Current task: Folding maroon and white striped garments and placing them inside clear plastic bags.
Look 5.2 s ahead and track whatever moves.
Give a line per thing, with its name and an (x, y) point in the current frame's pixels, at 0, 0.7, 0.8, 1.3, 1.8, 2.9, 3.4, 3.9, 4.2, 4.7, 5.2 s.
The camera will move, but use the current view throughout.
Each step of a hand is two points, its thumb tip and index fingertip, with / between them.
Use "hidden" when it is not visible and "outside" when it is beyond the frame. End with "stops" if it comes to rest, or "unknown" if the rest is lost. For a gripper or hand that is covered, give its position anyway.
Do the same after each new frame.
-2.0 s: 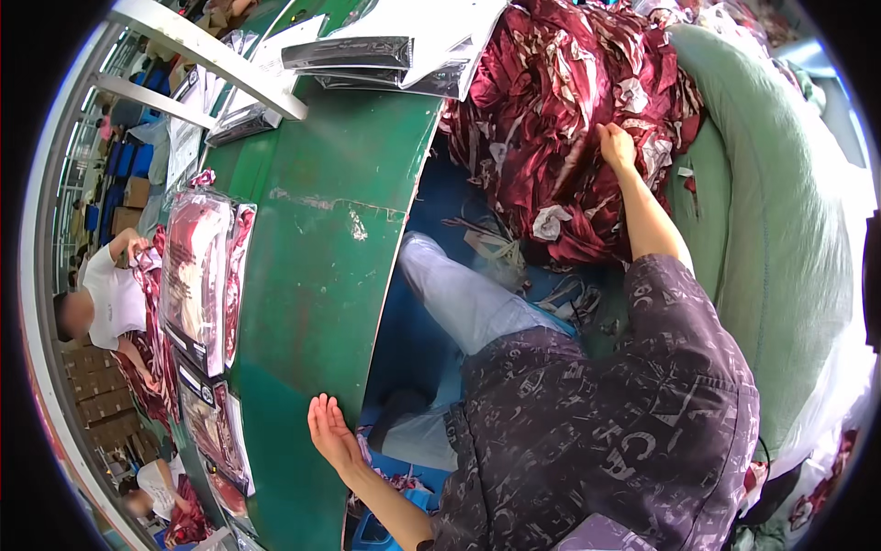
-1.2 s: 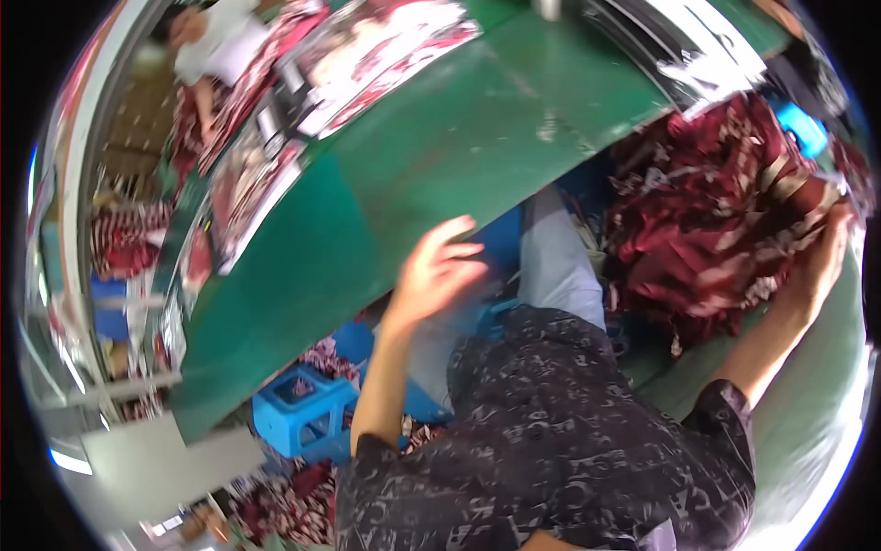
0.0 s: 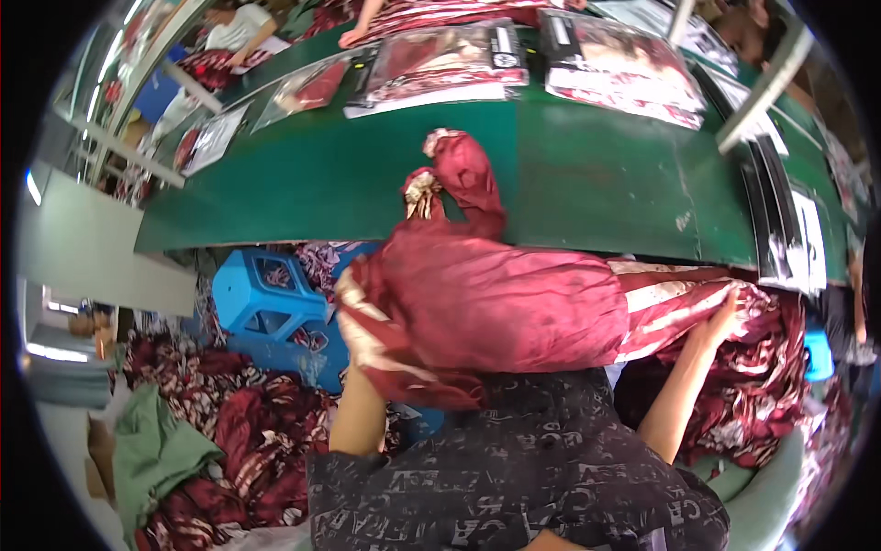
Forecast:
maroon and white striped garment: (489, 303) (308, 367) (295, 347) (248, 267) (319, 220) (291, 263) (281, 264) (234, 268) (282, 188) (346, 140) (405, 148)
clear packaging bag with white printed insert: hidden hidden hidden (452, 111) (294, 83) (276, 195) stops
clear bag with red and cream mask: (306, 90) (306, 90) (306, 90) (306, 90) (306, 90) (242, 105) (299, 185) (293, 175) stops
left hand: (343, 273)/(361, 256) (313, 369)/(313, 365) (287, 337)/(282, 338) (207, 244)/(204, 240) (291, 152)/(300, 153) (247, 237)/(254, 237) (233, 242)/(241, 242) (160, 260)/(172, 246) (227, 227)/(224, 216) (273, 185)/(274, 168) (285, 190)/(286, 183)
right hand: (729, 284)/(721, 271) (359, 185)/(349, 179) (406, 132)/(402, 125) (397, 103)/(394, 98) (286, 93)/(286, 91) (231, 84)/(226, 86) (285, 174)/(287, 179) (290, 262)/(282, 254) (324, 67)/(321, 71) (457, 7)/(451, 16) (576, 59)/(574, 63)

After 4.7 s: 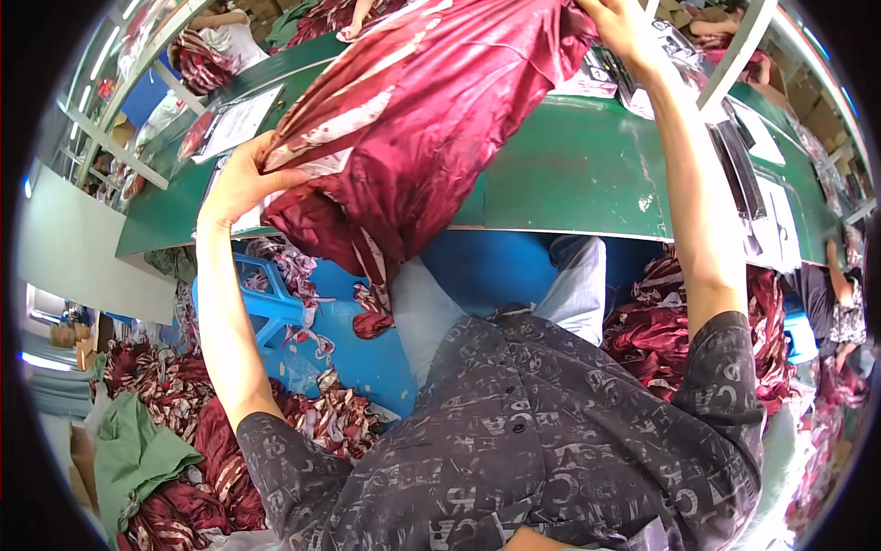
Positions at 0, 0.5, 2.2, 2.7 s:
maroon and white striped garment: (413, 124) (494, 150) (518, 193) (556, 280)
left hand: (294, 173)/(296, 148) (311, 182)/(312, 172) (166, 209)/(175, 195) (250, 223)/(260, 211)
right hand: outside/(572, 0) (684, 88)/(676, 91) unknown

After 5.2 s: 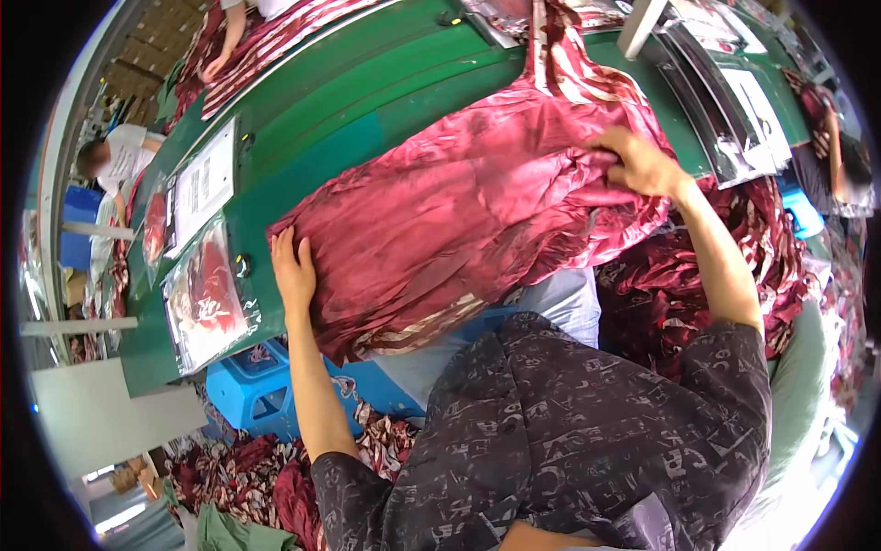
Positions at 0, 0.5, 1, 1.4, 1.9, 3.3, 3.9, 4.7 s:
maroon and white striped garment: (461, 220) (483, 209) (472, 204) (475, 210) (477, 207) (467, 196) (459, 193) (472, 211)
left hand: (306, 242)/(297, 227) (304, 238)/(295, 223) (298, 238)/(289, 223) (292, 232)/(283, 216) (291, 232)/(283, 217) (295, 223)/(283, 206) (310, 235)/(299, 208) (302, 161)/(299, 160)
right hand: (610, 161)/(589, 138) (624, 108)/(620, 112) (601, 58)/(595, 69) (626, 112)/(631, 114) (623, 112)/(622, 108) (592, 26)/(606, 40) outside (598, 122)/(594, 107)

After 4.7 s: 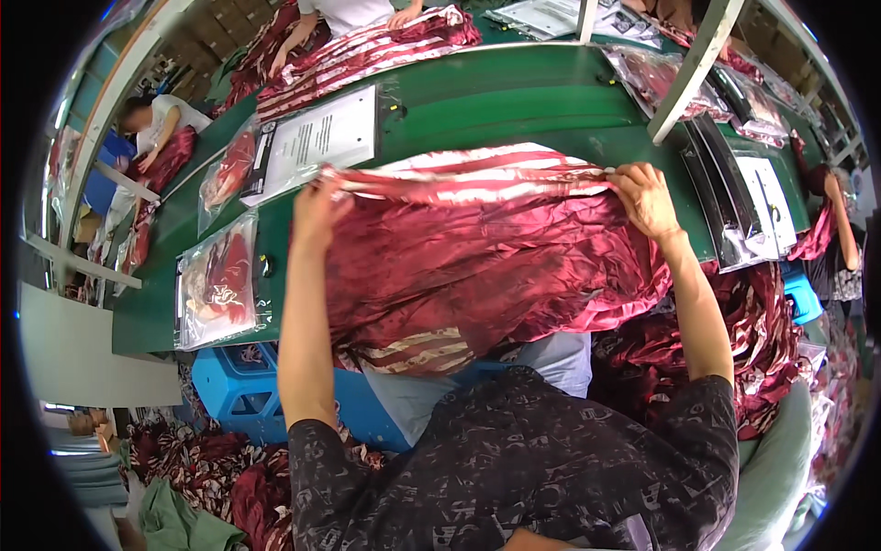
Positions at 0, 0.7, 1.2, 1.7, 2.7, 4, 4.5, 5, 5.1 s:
maroon and white striped garment: (482, 262) (464, 272) (465, 243) (470, 249) (482, 271) (459, 235) (464, 211) (430, 248) (416, 255)
left hand: (334, 182)/(332, 181) (274, 247)/(269, 252) (287, 192)/(289, 194) (291, 204)/(295, 201) (290, 256)/(281, 268) (323, 373)/(332, 367) (338, 354)/(355, 345) (137, 396)/(137, 380) (98, 356)/(101, 338)
right hand: (611, 194)/(610, 179) (551, 188)/(571, 175) (560, 132)/(565, 123) (590, 149)/(581, 139) (618, 165)/(624, 153) (560, 95)/(556, 78) (341, 313)/(321, 297) (328, 306)/(309, 277) (314, 298)/(294, 264)

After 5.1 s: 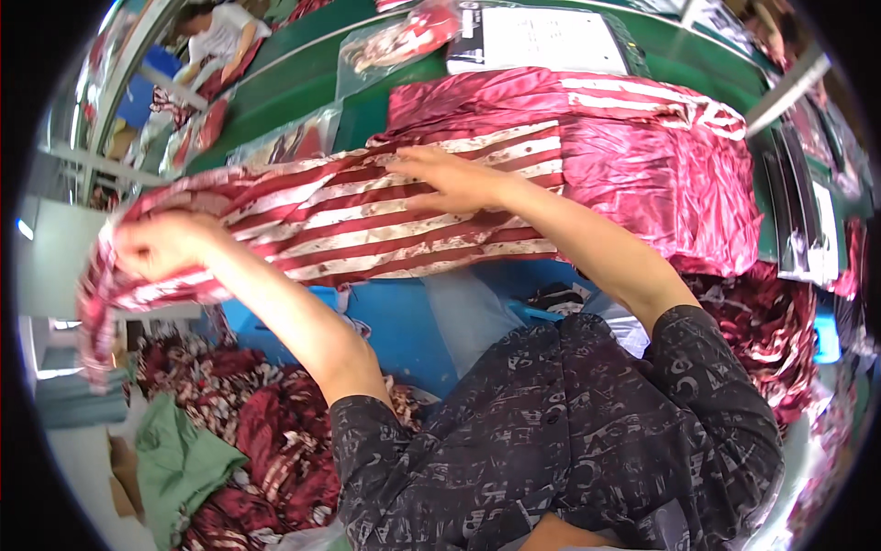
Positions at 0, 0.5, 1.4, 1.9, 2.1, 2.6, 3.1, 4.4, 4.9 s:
maroon and white striped garment: (530, 179) (577, 173) (575, 184) (589, 183) (597, 189) (611, 181) (571, 178) (574, 154) (616, 159)
left hand: (128, 234)/(137, 212) (509, 239)/(521, 220) (372, 208)/(377, 193) (456, 171)/(455, 148) (460, 184)/(460, 156) (442, 159)/(435, 136) (392, 166)/(387, 142) (369, 126)/(363, 137) (569, 119)/(589, 114)
right hand: (414, 200)/(394, 162) (693, 131)/(675, 112) (724, 259)/(720, 246) (658, 244)/(652, 233) (720, 298)/(720, 293) (605, 203)/(610, 185) (692, 197)/(699, 182) (660, 127)/(673, 114) (707, 170)/(722, 168)

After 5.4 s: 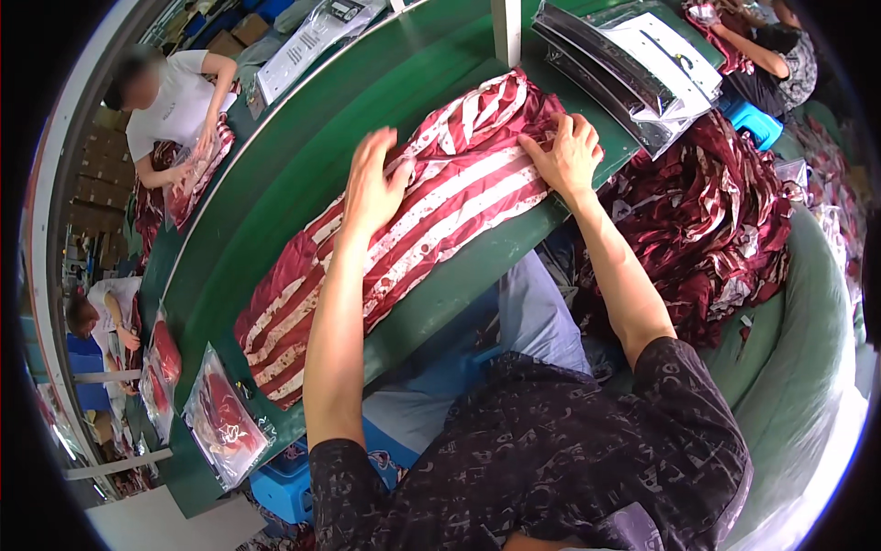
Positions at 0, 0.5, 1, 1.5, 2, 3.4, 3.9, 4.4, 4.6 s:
maroon and white striped garment: (406, 220) (392, 229) (378, 238) (288, 339) (293, 334) (296, 342) stops
clear bag with red and cream mask: (226, 416) (226, 416) (226, 416) (226, 416) (226, 416) (190, 441) (314, 285) (320, 289) (331, 291)
left hand: (408, 161)/(398, 139) (492, 153)/(489, 141) (370, 227)/(368, 218) (252, 356)/(254, 319) (269, 387)/(268, 371) (213, 498)/(212, 498) (244, 337)/(244, 344) (249, 345)/(242, 359) (260, 346)/(253, 360)
right hand: (519, 136)/(551, 120) (514, 96)/(551, 111) (521, 58)/(525, 62) (188, 261)/(188, 244) (233, 300)/(223, 288) (164, 469)/(160, 469) (337, 236)/(340, 177) (243, 336)/(232, 305) (259, 339)/(255, 311)

